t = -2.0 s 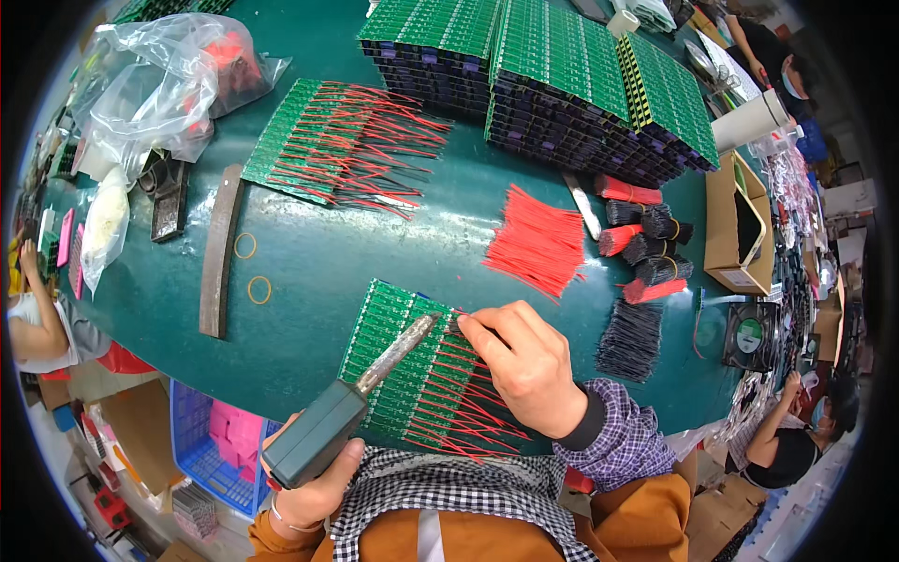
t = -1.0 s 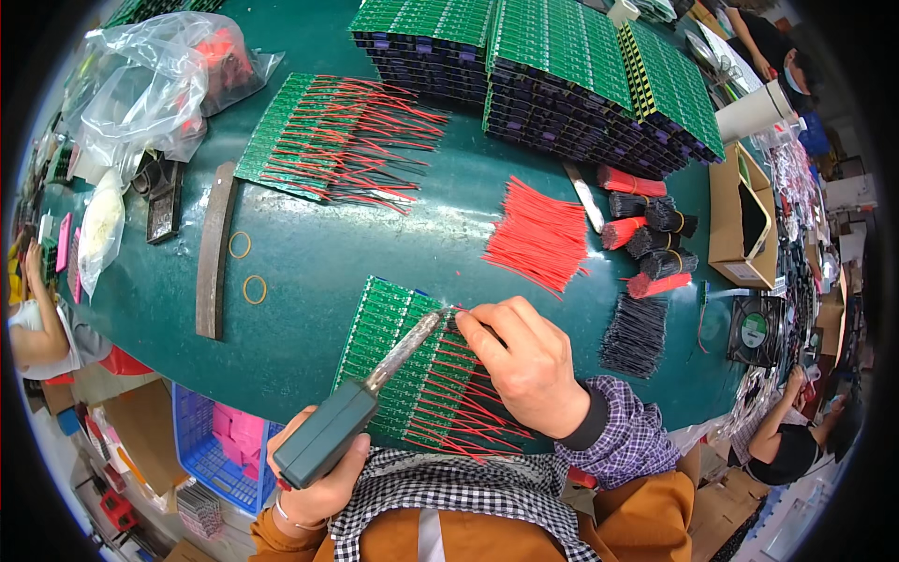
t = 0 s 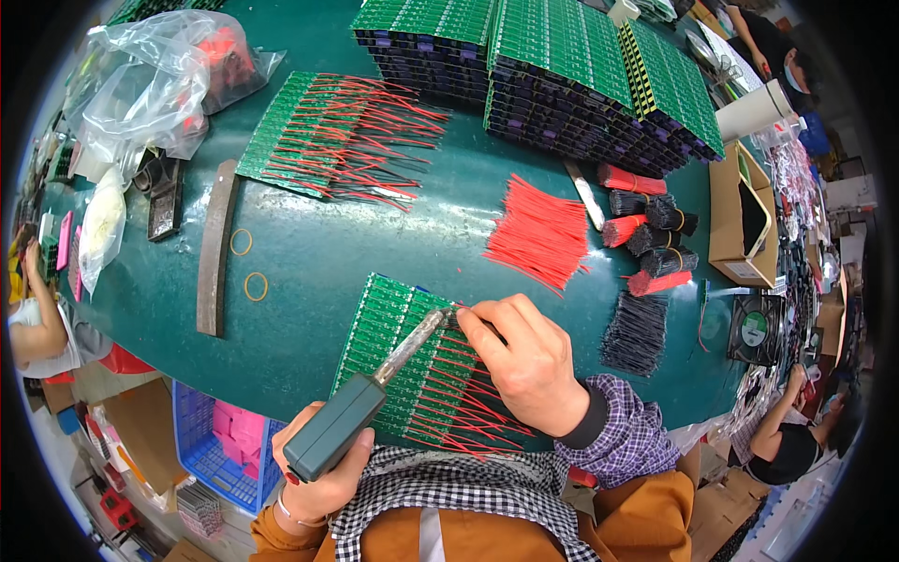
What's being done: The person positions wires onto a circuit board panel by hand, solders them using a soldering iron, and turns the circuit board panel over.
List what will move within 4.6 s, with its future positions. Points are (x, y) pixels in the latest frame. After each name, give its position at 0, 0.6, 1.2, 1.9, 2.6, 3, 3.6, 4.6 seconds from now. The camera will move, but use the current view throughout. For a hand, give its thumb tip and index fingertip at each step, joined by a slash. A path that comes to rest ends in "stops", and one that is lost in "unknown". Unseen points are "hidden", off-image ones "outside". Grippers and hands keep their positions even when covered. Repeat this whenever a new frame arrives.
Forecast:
soldering iron with dark green handle: (354, 405) (336, 415) (335, 416) (356, 418) (393, 400) (376, 402) (358, 408) (343, 429)
small bunch of thin black wires: (486, 323) (487, 323) (486, 339) (483, 339) (514, 319) (498, 308) hidden (485, 344)
left hand: (366, 438)/(358, 417) (357, 445)/(343, 421) (357, 448)/(341, 422) (367, 449)/(357, 429) (398, 433)/(378, 407) (385, 435)/(360, 410) (372, 438)/(344, 418) (360, 459)/(346, 434)
right hand: (481, 345)/(468, 315) (484, 344)/(468, 314) (480, 352)/(467, 327) (477, 360)/(466, 329) (506, 335)/(493, 320) (502, 322)/(490, 312) (567, 282)/(566, 282) (479, 363)/(466, 337)

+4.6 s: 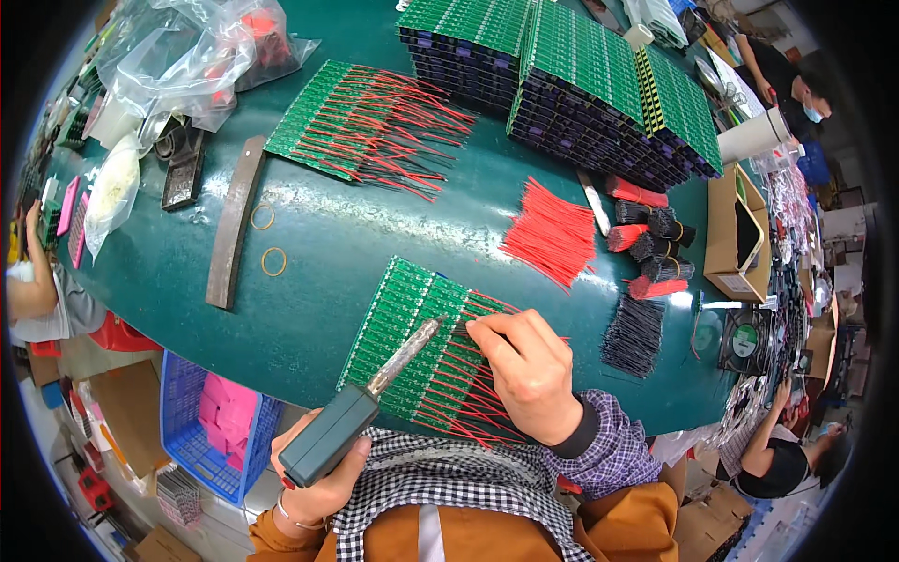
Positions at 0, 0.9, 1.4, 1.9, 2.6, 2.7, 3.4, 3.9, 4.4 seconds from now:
small bunch of thin black wires: (496, 333) (493, 332) (492, 332) (495, 343) (490, 343) (491, 343) (491, 342) (488, 351) (487, 352)
right hand: (489, 352)/(479, 325) (493, 346)/(475, 325) (486, 350)/(475, 325) (491, 355)/(476, 331) (485, 357)/(471, 332) (485, 359)/(472, 335) (480, 358)/(474, 335) (478, 372)/(470, 342) (479, 371)/(470, 345)

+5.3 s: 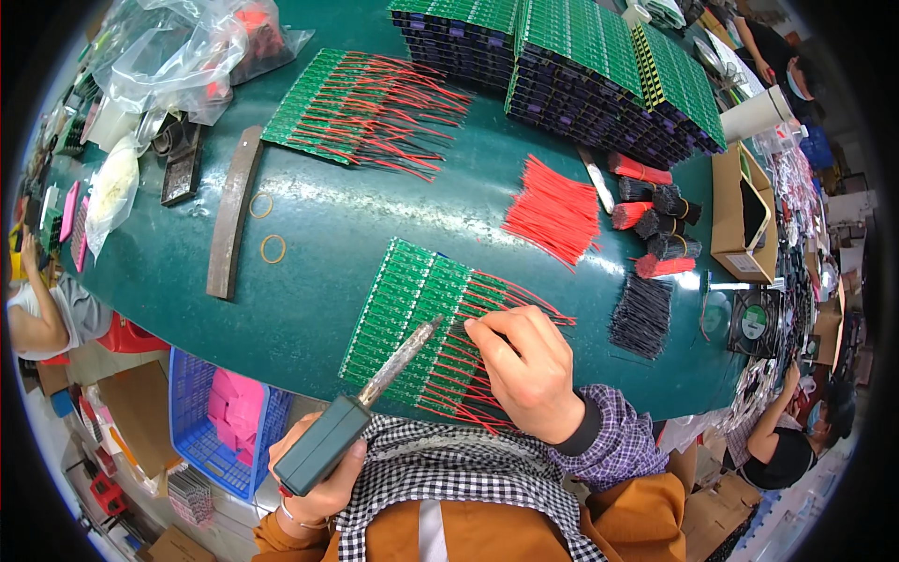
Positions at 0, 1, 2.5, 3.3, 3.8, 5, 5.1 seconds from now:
soldering iron with dark green handle: (340, 421) (353, 420) (346, 422) (327, 419) (344, 316) (313, 411) (316, 418)
small bunch of thin black wires: (494, 334) (484, 344) (485, 342) hidden hidden (486, 346) (483, 350)
left hand: (359, 446)/(344, 424) (365, 444)/(353, 426) (361, 446)/(350, 428) (341, 446)/(323, 421) (326, 403)/(309, 368) (332, 458)/(306, 420) (339, 462)/(317, 431)
right hand: (484, 352)/(474, 325) (477, 364)/(467, 336) (477, 360)/(467, 334) (472, 368)/(467, 346) (540, 318)/(547, 300) (474, 358)/(456, 341) (475, 359)/(458, 341)

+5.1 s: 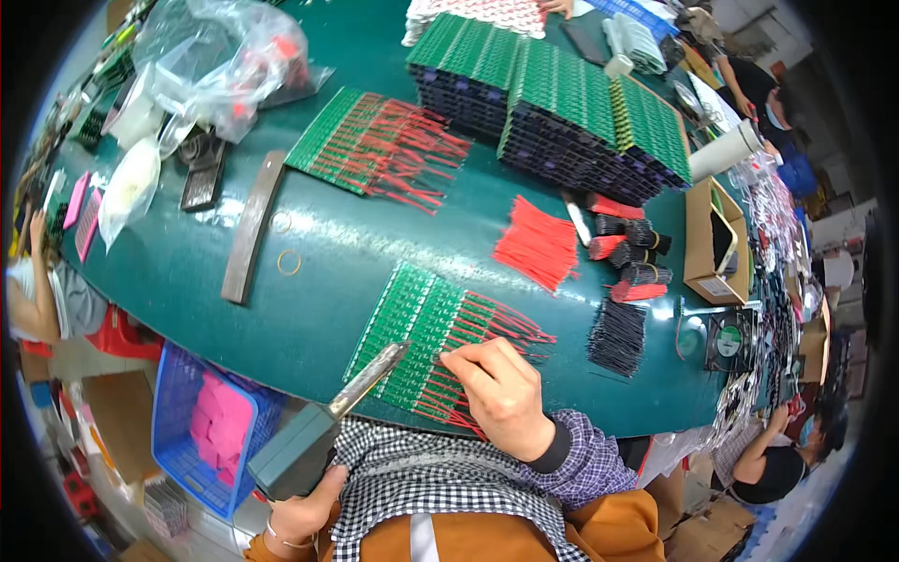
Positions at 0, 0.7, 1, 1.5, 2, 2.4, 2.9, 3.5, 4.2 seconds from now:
soldering iron with dark green handle: (312, 429) (346, 444) (351, 440) (347, 440) (339, 446) (337, 448) (348, 447) (335, 453) (336, 455)
left hand: (331, 472)/(312, 441) (357, 481)/(345, 456) (361, 474)/(350, 451) (358, 477)/(348, 455) (353, 481)/(343, 458) (352, 485)/(341, 461) (359, 481)/(347, 458) (351, 487)/(341, 466) (351, 489)/(341, 466)
right hand: (462, 374)/(447, 357) (468, 382)/(452, 361) (467, 382)/(453, 359) (464, 383)/(452, 359) (463, 382)/(452, 360) (460, 390)/(451, 369) stops

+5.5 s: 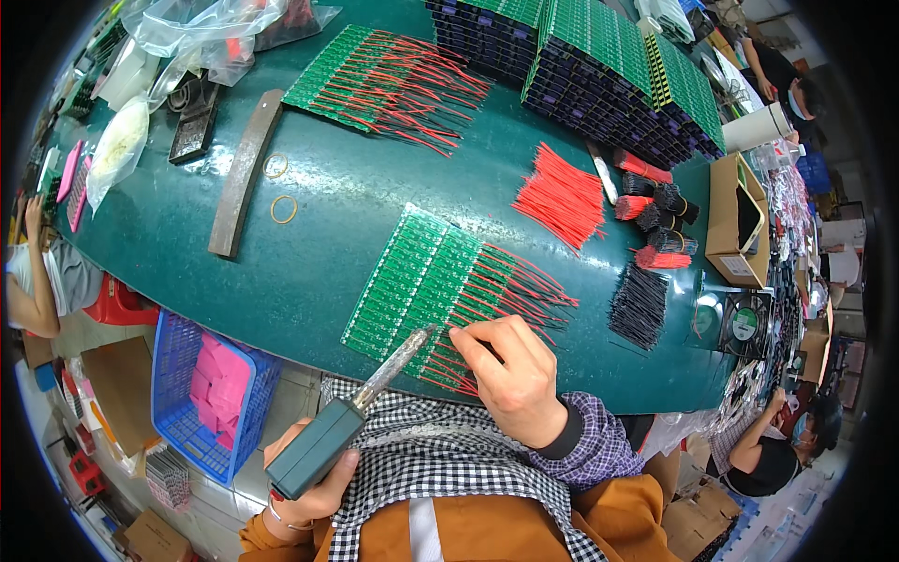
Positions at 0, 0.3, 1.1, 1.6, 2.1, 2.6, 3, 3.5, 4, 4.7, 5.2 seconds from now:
small bunch of thin black wires: (479, 341) (480, 340) (480, 341) (481, 342) (478, 352) (477, 351) (476, 350) (476, 350) (472, 360) stops

